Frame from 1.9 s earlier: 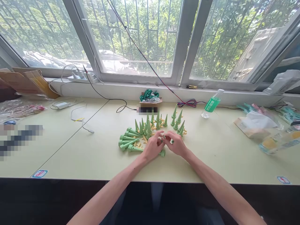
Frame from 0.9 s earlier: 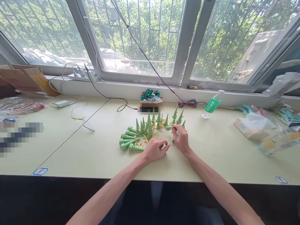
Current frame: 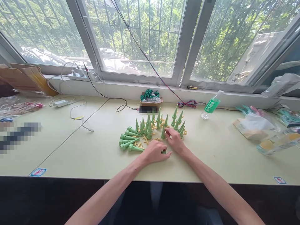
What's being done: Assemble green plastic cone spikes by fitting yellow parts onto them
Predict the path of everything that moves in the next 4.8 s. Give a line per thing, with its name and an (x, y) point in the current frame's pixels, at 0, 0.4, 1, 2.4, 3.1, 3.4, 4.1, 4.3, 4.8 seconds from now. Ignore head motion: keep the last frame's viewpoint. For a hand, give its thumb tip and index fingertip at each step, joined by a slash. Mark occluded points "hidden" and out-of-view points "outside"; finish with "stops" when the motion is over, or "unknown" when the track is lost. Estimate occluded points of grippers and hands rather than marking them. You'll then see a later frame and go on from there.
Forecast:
green plastic cone spike: (163, 151) (163, 150) (162, 147) (160, 144) (160, 139) (163, 140) (165, 132) (165, 132) (164, 138)
left hand: (170, 152)/(162, 154) (169, 151)/(162, 154) (170, 147)/(165, 148) (167, 144)/(163, 145) (158, 137)/(157, 139) (157, 135)/(156, 136) (156, 142)/(157, 146) (155, 137)/(155, 140) (157, 139)/(157, 136)
right hand: (166, 133)/(163, 131) (165, 134)/(163, 130) (166, 132)/(164, 125) (164, 133)/(164, 128) (166, 136)/(162, 136) (161, 141)/(159, 140) (168, 136)/(165, 133) (168, 136)/(164, 131) (164, 139)/(165, 133)

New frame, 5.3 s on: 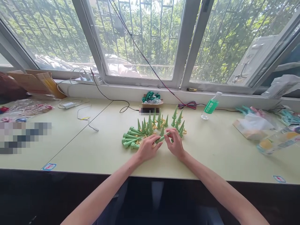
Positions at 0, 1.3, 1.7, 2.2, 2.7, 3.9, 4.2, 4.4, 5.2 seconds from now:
green plastic cone spike: (162, 138) (152, 135) (153, 134) (153, 135) (151, 135) (157, 141) (158, 141) (157, 139) (156, 138)
left hand: (161, 142)/(162, 139) (153, 134)/(150, 140) (154, 136)/(151, 141) (155, 137)/(152, 141) (154, 136)/(153, 136) (158, 140)/(159, 142) (159, 140)/(159, 143) (158, 139)/(157, 143) (158, 137)/(156, 140)
right hand: (166, 136)/(166, 131) (159, 141)/(156, 143) (159, 142)/(158, 146) (159, 142)/(158, 146) (159, 143)/(157, 145) (163, 139)/(157, 136) (163, 139)/(157, 137) (163, 138)/(161, 136) (165, 136)/(165, 137)

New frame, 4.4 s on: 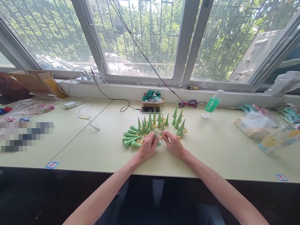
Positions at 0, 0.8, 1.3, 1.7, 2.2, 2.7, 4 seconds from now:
small yellow plastic valve: (161, 137) (162, 136) (162, 137) (165, 133) (166, 133) (163, 136) (165, 134)
left hand: (158, 137)/(157, 141) (158, 136)/(156, 139) (158, 136)/(157, 136) (161, 138)/(158, 139) (161, 139)/(159, 135) (162, 140)/(161, 139) (161, 139)/(160, 137)
right hand: (164, 136)/(161, 134) (165, 135)/(165, 136) (164, 136)/(164, 137) (166, 133)/(166, 134) (167, 132)/(166, 130) (165, 135)/(163, 137) (166, 132)/(168, 136)

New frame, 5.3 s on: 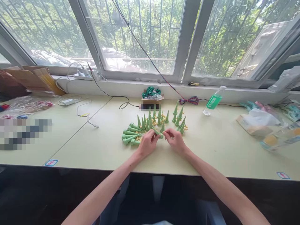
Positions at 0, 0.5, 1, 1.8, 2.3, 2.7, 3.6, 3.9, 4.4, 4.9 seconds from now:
left hand: (159, 135)/(158, 137) (160, 136)/(160, 138) (160, 137)/(161, 137) (160, 138)/(162, 136) (158, 136)/(160, 134) (159, 134)/(158, 137) (161, 137)/(160, 131) (160, 138)/(160, 133) (159, 137)/(159, 131) (155, 133)/(155, 143)

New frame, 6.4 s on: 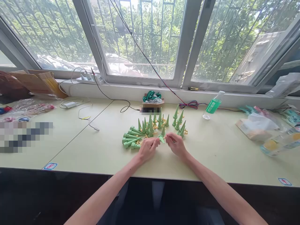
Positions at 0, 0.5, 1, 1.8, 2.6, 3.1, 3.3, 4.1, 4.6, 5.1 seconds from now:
left hand: (159, 139)/(159, 147) (162, 142)/(160, 141) (160, 139)/(160, 136) (161, 141)/(162, 140) (157, 138)/(159, 141) (160, 140)/(157, 148) (162, 141)/(156, 146) (160, 142)/(162, 137) (158, 138)/(158, 142) (159, 140)/(157, 148)

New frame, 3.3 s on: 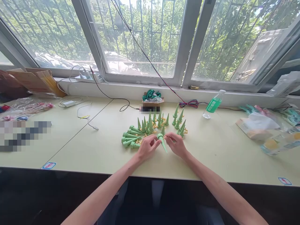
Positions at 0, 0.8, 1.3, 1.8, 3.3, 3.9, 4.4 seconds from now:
left hand: (161, 140)/(156, 146) (160, 142)/(161, 136) (157, 138)/(157, 141) (159, 140)/(156, 147) (160, 139)/(155, 147) (161, 143)/(163, 137) (159, 139)/(160, 140)

